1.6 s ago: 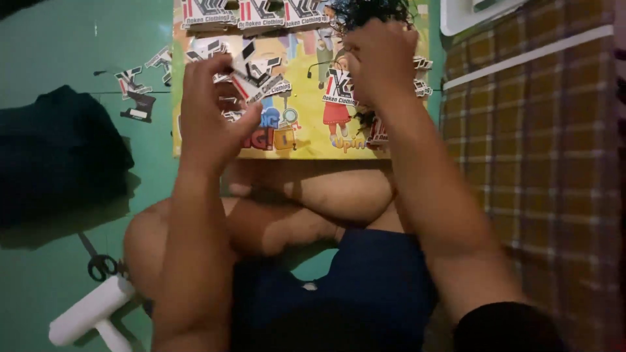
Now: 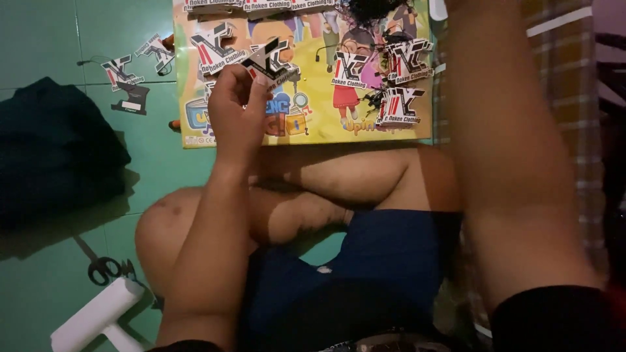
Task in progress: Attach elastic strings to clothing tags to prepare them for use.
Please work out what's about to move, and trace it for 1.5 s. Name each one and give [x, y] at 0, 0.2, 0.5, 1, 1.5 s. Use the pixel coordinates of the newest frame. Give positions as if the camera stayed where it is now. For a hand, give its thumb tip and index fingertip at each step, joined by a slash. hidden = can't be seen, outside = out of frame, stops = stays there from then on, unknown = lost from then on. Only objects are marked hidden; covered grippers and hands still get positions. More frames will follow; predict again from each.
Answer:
die-cut logo clothing tag: [267, 63] [272, 68] [283, 75] [295, 84] [320, 91]
thin black elastic string: hidden hidden [328, 123] [308, 118] [314, 107]
left hand: [262, 78]/[256, 90] [262, 80]/[259, 89] [275, 90]/[275, 97] [290, 98]/[289, 92] [302, 115]/[316, 98]

